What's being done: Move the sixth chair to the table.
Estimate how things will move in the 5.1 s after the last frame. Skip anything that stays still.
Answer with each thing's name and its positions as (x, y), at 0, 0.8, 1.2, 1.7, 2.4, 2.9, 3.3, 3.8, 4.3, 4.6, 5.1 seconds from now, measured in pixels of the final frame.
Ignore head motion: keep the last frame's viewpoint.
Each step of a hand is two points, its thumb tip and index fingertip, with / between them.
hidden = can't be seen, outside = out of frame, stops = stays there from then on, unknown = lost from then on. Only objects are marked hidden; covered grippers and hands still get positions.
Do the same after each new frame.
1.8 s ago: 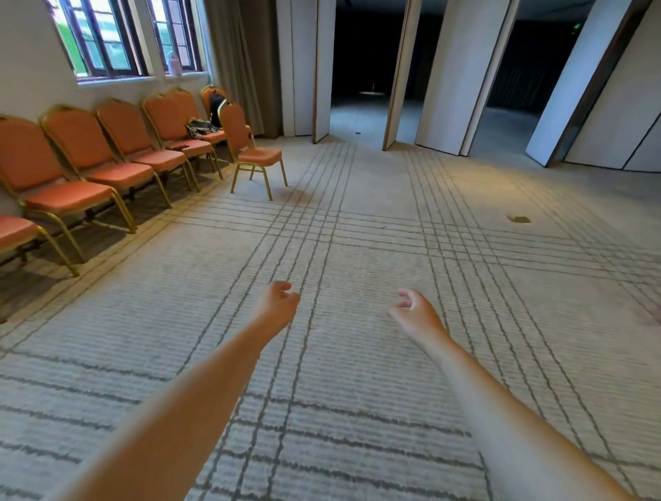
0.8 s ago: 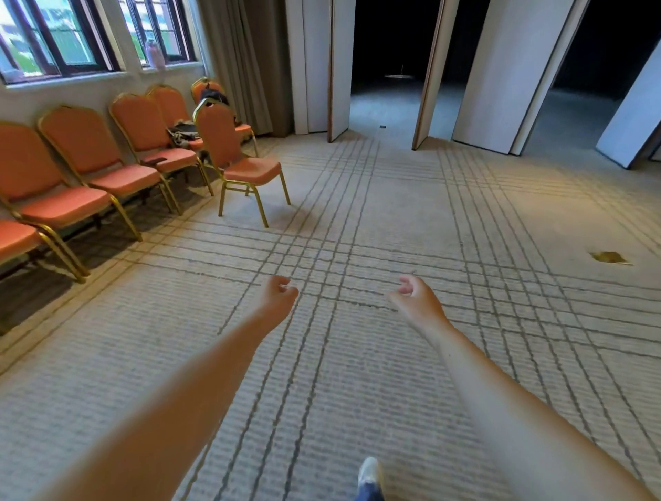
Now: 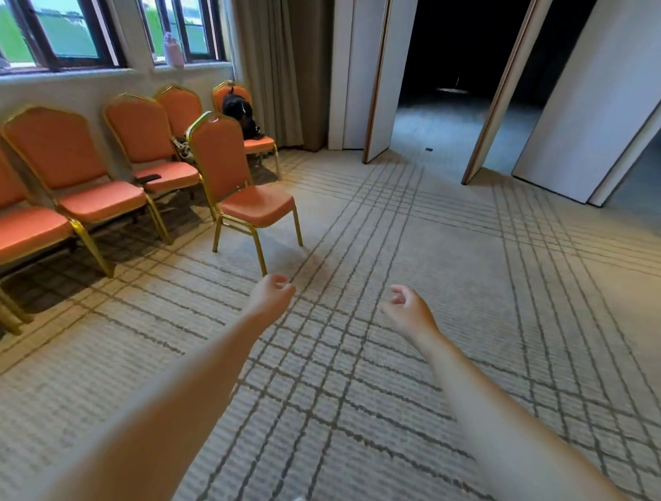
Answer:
left hand: (291, 283)/(285, 277) (319, 163)/(312, 164) (315, 143)/(311, 146) (303, 134)/(298, 138) (267, 144)/(263, 149) (255, 153)/(253, 159) (256, 162)/(256, 168) (261, 178)/(263, 184) (269, 202)/(270, 207) (266, 205)/(271, 213) (268, 209)/(272, 217)
right hand: (379, 301)/(389, 288) (362, 160)/(365, 159) (346, 140)/(347, 140) (327, 131)/(327, 131) (275, 129)/(269, 131) (250, 138)/(241, 141) (236, 149)/(230, 155) (234, 167)/(228, 172) (232, 185)/(226, 191) (231, 193)/(222, 196) (230, 198)/(224, 201)

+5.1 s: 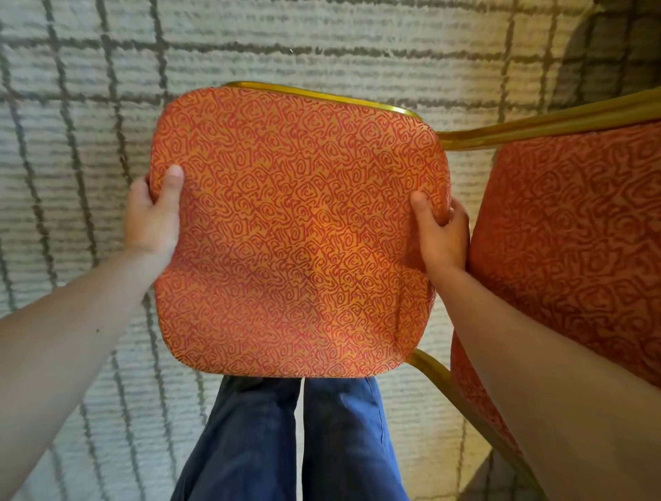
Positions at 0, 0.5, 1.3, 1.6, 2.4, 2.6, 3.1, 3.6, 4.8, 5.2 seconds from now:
left hand: (174, 166)/(173, 175) (172, 167)/(177, 182) (60, 105)/(92, 153) unknown
right hand: (414, 196)/(442, 197) (413, 195)/(418, 210) (506, 159)/(492, 208) outside unknown

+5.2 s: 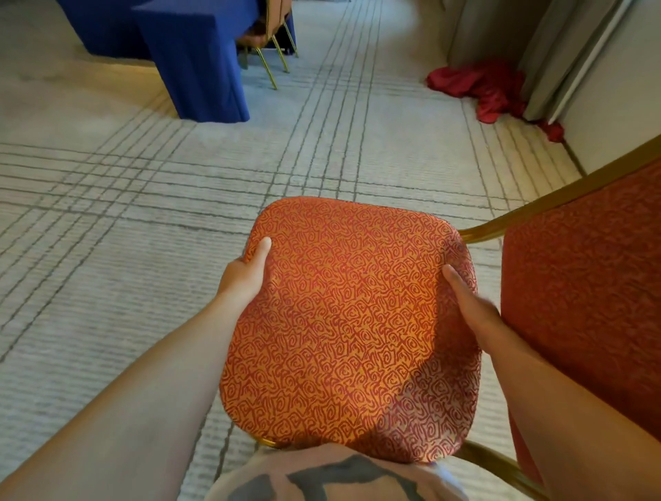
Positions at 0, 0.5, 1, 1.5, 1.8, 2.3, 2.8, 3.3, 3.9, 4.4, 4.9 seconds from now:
orange banquet chair with gold frame: (382, 325) (382, 325) (382, 325) (382, 325) (382, 325) (382, 325) (382, 325) (382, 325) (382, 325) (382, 325) (293, 62)
left hand: (267, 237)/(258, 269) (270, 135)/(263, 168) (257, 56)/(254, 83) (262, 25)/(259, 50) (264, 17)/(261, 41) (262, 4)/(261, 22) outside outside outside (261, 10)/(260, 21) (267, 39)/(265, 48)
right hand: (446, 262)/(445, 292) (395, 145)/(403, 177) (354, 70)/(362, 100) (340, 33)/(349, 60) (336, 23)/(343, 50) (322, 7)/(330, 36) outside/(313, 6) outside/(306, 2) outside/(307, 1) (302, 12)/(304, 20) (305, 44)/(306, 51)

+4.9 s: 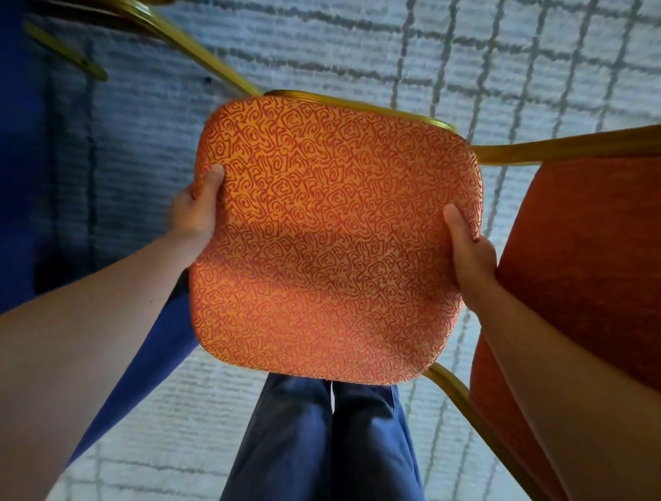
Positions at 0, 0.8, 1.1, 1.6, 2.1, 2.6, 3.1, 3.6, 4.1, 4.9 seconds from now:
orange banquet chair with gold frame: (367, 243) (385, 242) stops
left hand: (217, 164)/(219, 185) (247, 190)/(204, 180) (276, 221)/(241, 211) (282, 305)/(269, 286) unknown
right hand: (450, 206)/(445, 231) (428, 226)/(473, 206) (402, 249)/(426, 224) (463, 294)/(484, 218) outside unknown

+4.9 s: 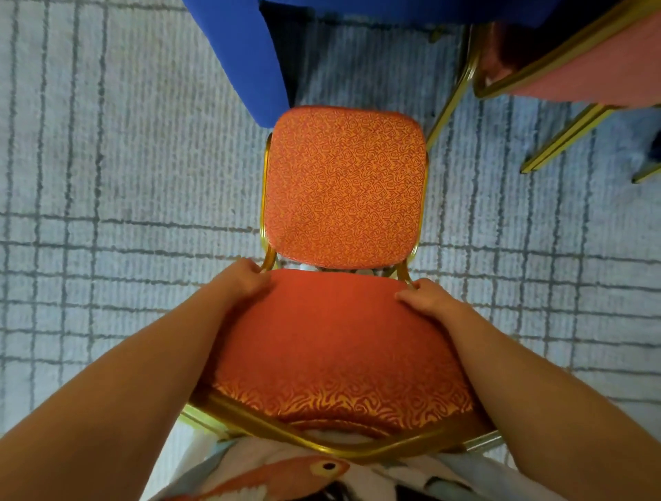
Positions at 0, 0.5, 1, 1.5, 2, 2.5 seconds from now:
orange banquet chair with gold frame: (343, 227) (341, 229) (339, 212) (349, 155) (370, 92) (371, 94)
left hand: (269, 279)/(262, 281) (272, 277)/(244, 280) (264, 255)/(241, 266) (265, 173)/(245, 192) (303, 35)/(280, 63) (316, 0)/(290, 31)
right hand: (395, 294)/(411, 289) (391, 291)/(415, 303) (394, 276)/(404, 299) (402, 199)/(407, 228) (439, 59)/(450, 98) (453, 5)/(458, 45)

